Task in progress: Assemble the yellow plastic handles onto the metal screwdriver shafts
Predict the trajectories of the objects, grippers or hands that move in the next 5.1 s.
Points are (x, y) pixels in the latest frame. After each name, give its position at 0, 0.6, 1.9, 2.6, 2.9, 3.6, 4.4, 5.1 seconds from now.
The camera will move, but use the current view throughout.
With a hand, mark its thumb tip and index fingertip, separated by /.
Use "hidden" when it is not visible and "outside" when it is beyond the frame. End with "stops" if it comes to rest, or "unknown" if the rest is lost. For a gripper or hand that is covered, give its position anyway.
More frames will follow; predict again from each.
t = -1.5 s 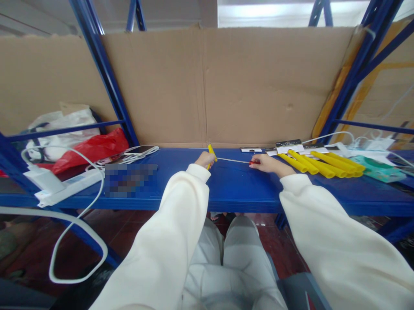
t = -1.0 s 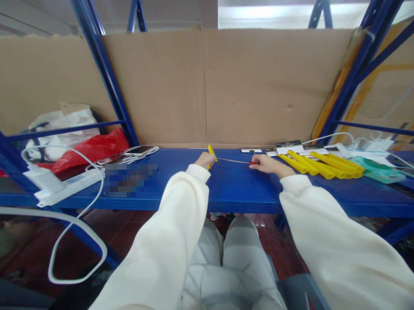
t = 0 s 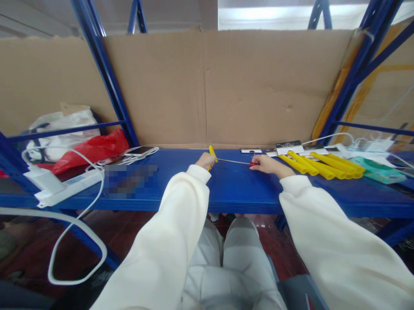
yellow plastic T-shaped scraper handle: (212, 158) (213, 155) (222, 162) (225, 158) (226, 158) (226, 156) stops
left hand: (216, 161)/(218, 160) (216, 161)/(218, 161) (219, 167)/(223, 160) (222, 160)/(231, 153) (223, 160)/(232, 153) (222, 160)/(231, 153) (222, 160)/(231, 154) (223, 164)/(231, 151)
right hand: (250, 167)/(253, 166) (253, 164)/(253, 164) (253, 158)/(249, 158) (254, 160)/(253, 161) (250, 155)/(249, 157) (232, 157)/(234, 158) (231, 157)/(234, 156) (233, 158)/(236, 159)

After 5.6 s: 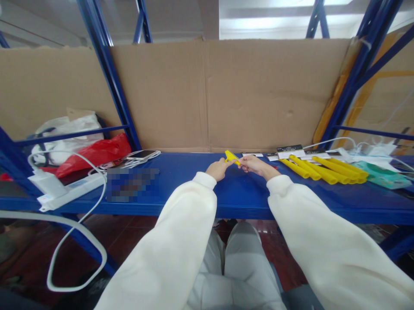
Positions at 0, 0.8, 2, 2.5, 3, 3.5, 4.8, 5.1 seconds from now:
yellow plastic T-shaped scraper handle: (230, 159) (221, 171) (222, 173) (224, 171) (224, 171) (223, 171) (221, 168) (219, 168)
left hand: (222, 169)/(235, 160) (227, 167)/(225, 154) (229, 169)/(228, 156) (231, 167)/(231, 156) (232, 166)/(233, 157) (232, 167)/(234, 156) (227, 164)/(228, 153) (223, 164)/(223, 154)
right hand: (235, 163)/(238, 163) (258, 162)/(253, 157) (259, 162)/(259, 160) (239, 151)/(239, 155) (230, 156)/(234, 160) (228, 153)/(234, 157) (241, 158)/(244, 158) (256, 169)/(258, 169)

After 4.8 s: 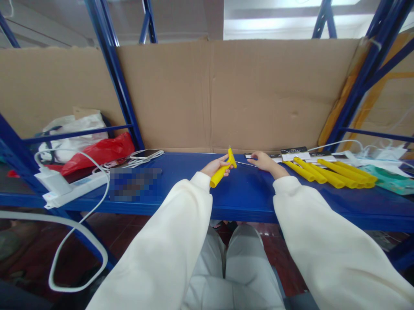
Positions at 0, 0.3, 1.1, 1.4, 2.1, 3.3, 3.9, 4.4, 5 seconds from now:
red-handled screwdriver: (257, 166) (255, 166) (256, 160) (252, 159) (252, 159) (253, 159) (253, 159) (253, 159) (252, 162)
left hand: (230, 165)/(231, 154) (226, 165)/(226, 155) (223, 162)/(220, 153) (223, 160)/(217, 153) (224, 161)/(219, 153) (222, 163)/(220, 153) stops
right hand: (244, 159)/(246, 159) (259, 171)/(261, 171) (259, 163)/(262, 164) (257, 163)/(261, 163) (255, 163)/(260, 164) (257, 163)/(261, 164) (257, 163)/(261, 164) (256, 163)/(261, 164) (254, 169)/(263, 165)

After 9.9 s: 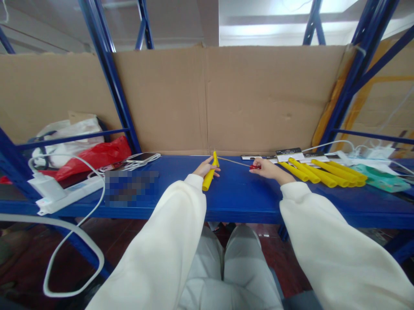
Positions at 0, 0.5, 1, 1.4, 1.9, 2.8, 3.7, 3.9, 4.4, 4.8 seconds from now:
red-handled screwdriver: (246, 165) (245, 165) (246, 165) (247, 161) (247, 161) (249, 162) (250, 169) stops
right hand: (247, 170)/(255, 168) (248, 171)/(254, 167) (248, 171)/(253, 168) (253, 164)/(253, 164) (254, 164)/(253, 161) (255, 165)/(256, 164) (258, 171)/(258, 170) (260, 172)/(259, 171) (256, 171)/(258, 168) (255, 167)/(255, 165)

